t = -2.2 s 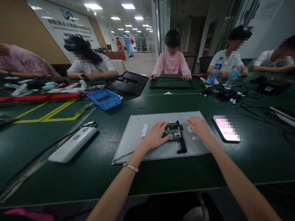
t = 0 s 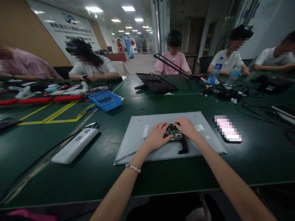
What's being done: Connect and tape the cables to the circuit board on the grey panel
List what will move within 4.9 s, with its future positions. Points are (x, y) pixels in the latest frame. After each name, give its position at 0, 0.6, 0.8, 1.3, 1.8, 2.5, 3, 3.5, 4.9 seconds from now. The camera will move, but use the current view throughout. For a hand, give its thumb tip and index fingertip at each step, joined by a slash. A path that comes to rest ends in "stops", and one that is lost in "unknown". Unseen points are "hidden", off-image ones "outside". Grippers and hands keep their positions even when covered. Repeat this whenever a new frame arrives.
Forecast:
right hand: (177, 124)/(175, 124) (177, 122)/(174, 123) (186, 119)/(183, 119) (197, 127)/(189, 125) (195, 128)/(193, 124) (196, 128)/(195, 123) (198, 127)/(196, 128) (191, 128)/(190, 128) (185, 120)/(182, 119)

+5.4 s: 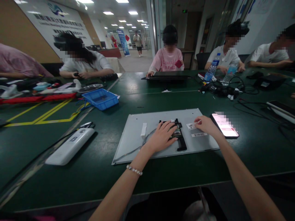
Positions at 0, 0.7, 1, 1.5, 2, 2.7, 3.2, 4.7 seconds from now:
long white tape strip: (144, 129) (144, 129) (144, 129) (144, 129) (144, 129) (144, 128) (148, 134) (148, 139)
short white tape strip: (195, 124) (186, 130) (185, 131) (184, 130) (184, 130) (184, 133) (184, 133) hidden
left hand: (177, 139)/(179, 128) (179, 140)/(182, 130) (182, 141)/(185, 131) (181, 140)/(184, 134) (182, 141)/(185, 134) (144, 128)/(148, 123) (145, 126)/(146, 127) (146, 142)/(147, 130)
right hand: (196, 125)/(194, 123) (190, 129)/(188, 129) (187, 130)/(185, 131) (185, 132)/(185, 130) (187, 128)/(185, 129) (188, 127)/(186, 128) (184, 125)/(178, 122) (181, 137)/(175, 128)

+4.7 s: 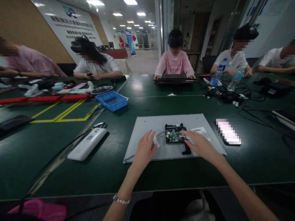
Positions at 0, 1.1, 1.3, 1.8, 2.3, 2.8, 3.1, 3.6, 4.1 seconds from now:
long white tape strip: (156, 141) (149, 132) stops
small white tape piece: (178, 125) (178, 125) (178, 125) (183, 123) (189, 121) (189, 120) (189, 119) (192, 121) (192, 121)
left hand: (155, 144)/(155, 133) (153, 137)/(153, 133) (165, 129)/(166, 126) (169, 128)/(170, 125) (170, 128)/(169, 122) (172, 132)/(171, 123) (171, 131)/(167, 121) (174, 133)/(168, 123) (174, 134)/(170, 122)
right hand: (187, 141)/(181, 132) (193, 129)/(188, 125) (179, 127)/(176, 122) (181, 122)/(177, 120) (192, 122)/(188, 121) (190, 122)/(187, 122) (190, 121)/(189, 118) (189, 124)/(191, 117) (192, 124)/(192, 117)

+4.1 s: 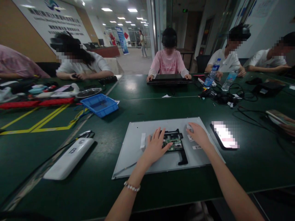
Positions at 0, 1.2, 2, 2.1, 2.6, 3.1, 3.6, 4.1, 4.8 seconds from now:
smartphone with lit screen: (224, 135) (223, 131) (226, 125) (225, 125) (221, 132) (224, 137) stops
right hand: (189, 129)/(188, 122) (218, 133)/(233, 123) (219, 131)/(237, 120) (218, 131)/(236, 120) (216, 132)/(229, 124) (204, 129)/(203, 120) (191, 128)/(190, 131) (177, 132)/(174, 131) (174, 132)/(173, 133)

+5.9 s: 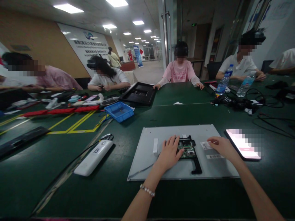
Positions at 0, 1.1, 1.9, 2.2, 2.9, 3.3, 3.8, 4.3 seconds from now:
short white tape strip: (209, 144) (195, 149) (197, 148) (197, 149) (198, 147) (198, 148) (198, 148) (199, 152)
left hand: (183, 150)/(181, 137) (195, 163)/(198, 153) (187, 152)/(193, 143) (194, 157)/(198, 150) (195, 159)/(198, 152) (196, 160)/(199, 152) (196, 160)/(200, 153) (163, 137)/(164, 129)
right hand: (210, 144)/(207, 143) (197, 150)/(195, 151) (199, 147)/(197, 146) (199, 148)/(197, 148) (199, 150)/(196, 147) (199, 149)/(196, 149) (200, 150)/(196, 146) (203, 142)/(201, 136)

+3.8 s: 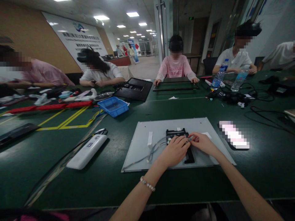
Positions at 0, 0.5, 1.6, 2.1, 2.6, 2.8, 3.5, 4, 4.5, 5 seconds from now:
long white tape strip: (150, 138) hidden (155, 150) (154, 148) (155, 148) (156, 150) (153, 146) (148, 139) (152, 141) (152, 142)
short white tape strip: (189, 139) (191, 143) (191, 143) (191, 143) (191, 143) (191, 143) (190, 140) (195, 138) (201, 137) (207, 136)
left hand: (188, 151)/(192, 144) (156, 131)/(157, 122) (152, 142)/(154, 141) (152, 156)/(155, 147) (154, 155)/(155, 146) (158, 156)/(154, 145) (156, 157)/(161, 152) (145, 146)/(150, 143) (146, 151)/(152, 145) (148, 152)/(153, 146)
right hand: (192, 142)/(188, 138) (195, 134)/(193, 129) (182, 139)/(177, 134) (160, 162)/(154, 157) (159, 177)/(155, 159) (171, 172)/(163, 160) (191, 143)/(189, 139) (199, 136)/(198, 136) (188, 133)/(184, 129) (180, 129)/(179, 131)

